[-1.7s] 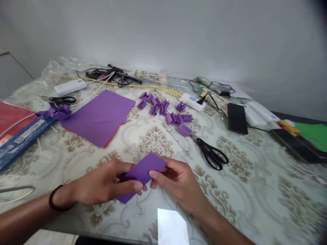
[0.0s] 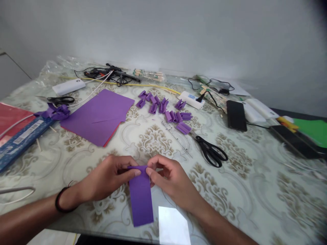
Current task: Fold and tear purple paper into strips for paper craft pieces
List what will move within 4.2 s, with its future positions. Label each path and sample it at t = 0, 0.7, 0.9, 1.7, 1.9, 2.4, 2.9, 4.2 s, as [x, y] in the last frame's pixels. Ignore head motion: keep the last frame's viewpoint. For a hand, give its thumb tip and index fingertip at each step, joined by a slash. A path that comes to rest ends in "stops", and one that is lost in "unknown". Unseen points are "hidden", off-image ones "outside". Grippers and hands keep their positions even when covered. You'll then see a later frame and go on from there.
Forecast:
folded purple paper piece: [141, 195] [143, 205] [141, 200] [143, 187] [140, 202] [141, 203] [128, 167] [141, 186]
left hand: [140, 171]/[139, 178] [139, 176]/[140, 185] [137, 169]/[136, 179] [136, 159]/[138, 166] [140, 169]/[141, 175] [138, 172]/[141, 178] [117, 141]/[115, 144] [132, 158]/[131, 162]
right hand: [145, 169]/[148, 174] [140, 180]/[147, 181] [141, 183]/[148, 183] [146, 165]/[146, 167] [141, 173]/[145, 176] [140, 175]/[145, 177] [145, 175]/[149, 176] [140, 170]/[144, 175]

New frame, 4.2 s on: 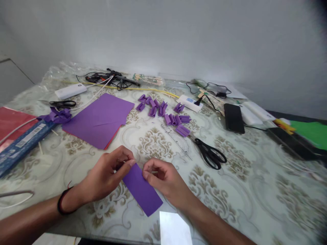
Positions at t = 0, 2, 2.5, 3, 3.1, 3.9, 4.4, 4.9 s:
folded purple paper piece: [142, 188] [137, 171] [136, 168] [137, 159] [138, 157] [146, 165] [143, 165] [142, 173]
left hand: [133, 160]/[132, 165] [131, 154]/[130, 157] [128, 150]/[127, 153] [124, 143]/[122, 147] [125, 142]/[123, 146] [132, 163]/[138, 156] [137, 174]/[132, 179] [143, 176]/[140, 184]

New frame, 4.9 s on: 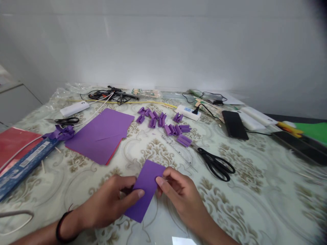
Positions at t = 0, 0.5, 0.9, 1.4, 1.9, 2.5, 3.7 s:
folded purple paper piece: [145, 190] [145, 189] [146, 202] [151, 214] [132, 178] [136, 175] [156, 200]
left hand: [146, 193]/[144, 203] [147, 192]/[145, 206] [145, 186]/[144, 197] [145, 190]/[143, 201] [124, 159]/[122, 167] [124, 159]/[122, 168] [140, 191]/[145, 201]
right hand: [155, 176]/[160, 187] [153, 175]/[154, 181] [149, 182]/[151, 189] [148, 197]/[151, 200] [157, 186]/[160, 188] [163, 176]/[167, 179] [151, 195]/[152, 202]

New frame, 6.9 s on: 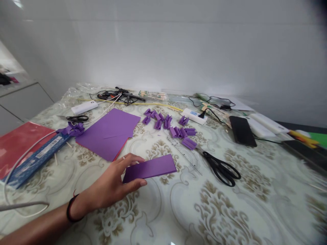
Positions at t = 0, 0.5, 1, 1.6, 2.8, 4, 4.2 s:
folded purple paper piece: [150, 168] [149, 176] [144, 183] [144, 187] [144, 179] [144, 176] [144, 175]
left hand: [143, 179]/[144, 163] [147, 178]/[148, 187] unknown

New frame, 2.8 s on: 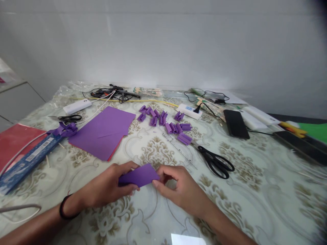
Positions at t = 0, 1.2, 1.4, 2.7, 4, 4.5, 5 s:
folded purple paper piece: [138, 177] [138, 174] [138, 173] [143, 173] [145, 169] [146, 171] [146, 166]
left hand: [138, 186]/[141, 175] [143, 187]/[144, 187] [144, 188]/[147, 185] [136, 181]/[132, 181] [121, 150]/[127, 148] [122, 152]/[127, 153] [124, 153]/[126, 156]
right hand: [153, 180]/[162, 188] [147, 188]/[149, 195] [146, 189]/[147, 195] [150, 189]/[156, 194] [157, 173]/[161, 183] [155, 177]/[154, 166] [161, 171]/[156, 159]

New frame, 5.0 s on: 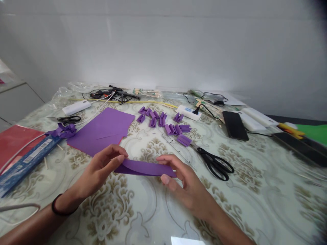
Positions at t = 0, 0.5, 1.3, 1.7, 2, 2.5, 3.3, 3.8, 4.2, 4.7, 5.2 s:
folded purple paper piece: [145, 168] [140, 173] [144, 184] [145, 183] [145, 182] [145, 180] [143, 184] [144, 189] stops
left hand: [123, 155]/[126, 158] [123, 155]/[123, 161] [131, 170]/[133, 170] [130, 171]/[139, 167] [126, 171]/[139, 168] [133, 177]/[145, 174] [133, 173]/[139, 170] [135, 179]/[142, 176] [135, 178]/[144, 177] stops
right hand: [160, 173]/[156, 161] [157, 172]/[155, 159] [156, 173]/[158, 179] [158, 172]/[150, 166] [161, 170]/[153, 165] [160, 171]/[152, 167] [154, 178]/[148, 172] [153, 180]/[147, 175] stops

